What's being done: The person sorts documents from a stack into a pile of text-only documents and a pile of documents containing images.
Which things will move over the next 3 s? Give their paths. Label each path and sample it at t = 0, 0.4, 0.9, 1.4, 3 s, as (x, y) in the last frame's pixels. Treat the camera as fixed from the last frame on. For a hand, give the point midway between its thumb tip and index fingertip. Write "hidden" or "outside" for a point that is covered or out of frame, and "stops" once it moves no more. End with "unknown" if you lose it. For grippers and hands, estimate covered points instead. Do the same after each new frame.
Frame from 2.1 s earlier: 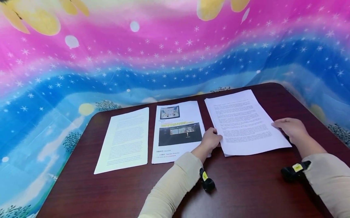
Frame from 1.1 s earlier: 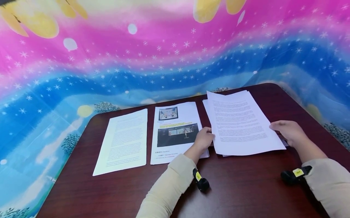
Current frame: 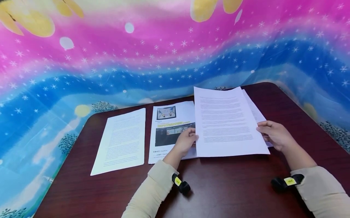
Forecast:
white text-only sheet: (226, 122) (216, 123) (204, 127) (192, 129) (151, 133)
left hand: (200, 133) (191, 136) (179, 140) (168, 144) (129, 149)
right hand: (258, 127) (249, 129) (236, 131) (223, 133) (179, 136)

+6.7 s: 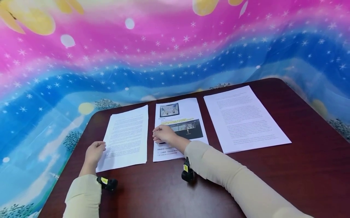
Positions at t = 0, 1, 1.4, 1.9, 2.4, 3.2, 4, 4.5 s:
left hand: (104, 143) (138, 133) (153, 130) (171, 127) (190, 127) (211, 132) (219, 135) (219, 133)
right hand: (155, 133) (172, 129) (181, 126) (195, 125) (215, 123) (240, 123) (261, 122) (274, 119)

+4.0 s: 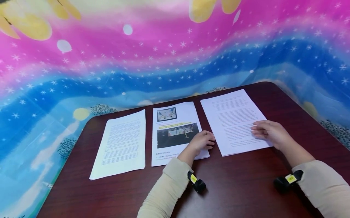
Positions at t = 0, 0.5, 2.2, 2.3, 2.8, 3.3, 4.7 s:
white text-only sheet: (238, 121) (238, 121) (240, 121) (240, 120) (240, 121) (239, 122) (231, 124)
left hand: (217, 137) (217, 135) (218, 133) (218, 133) (217, 133) (217, 133) (205, 134)
right hand: (257, 124) (269, 120) (271, 123) (271, 123) unknown

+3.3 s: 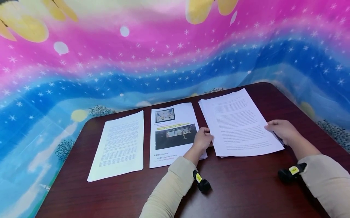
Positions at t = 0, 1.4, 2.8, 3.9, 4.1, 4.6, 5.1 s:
white text-only sheet: (237, 122) (229, 124) (201, 130) (172, 131) (165, 133) (153, 136) (141, 136)
left hand: (215, 133) (203, 135) (175, 144) (147, 148) (141, 149) (128, 151) (115, 152)

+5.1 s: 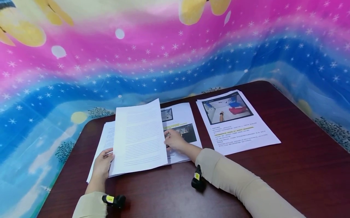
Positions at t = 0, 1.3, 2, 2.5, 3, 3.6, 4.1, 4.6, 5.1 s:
white text-only sheet: (138, 137) (123, 143) (120, 143) stops
left hand: (114, 152) (98, 156) (94, 159) (93, 158) (93, 155) (107, 145) (124, 138) (142, 134) (162, 132)
right hand: (165, 139) (149, 144) (142, 146) (143, 145) (142, 144) (154, 133) (167, 132) (178, 132) (193, 130)

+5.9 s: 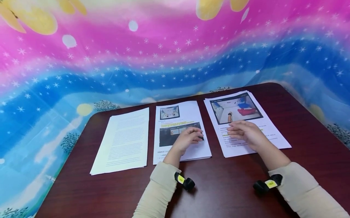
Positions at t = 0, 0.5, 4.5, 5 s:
left hand: (203, 132) (219, 137) (221, 137) (217, 138)
right hand: (232, 125) (254, 123) unknown

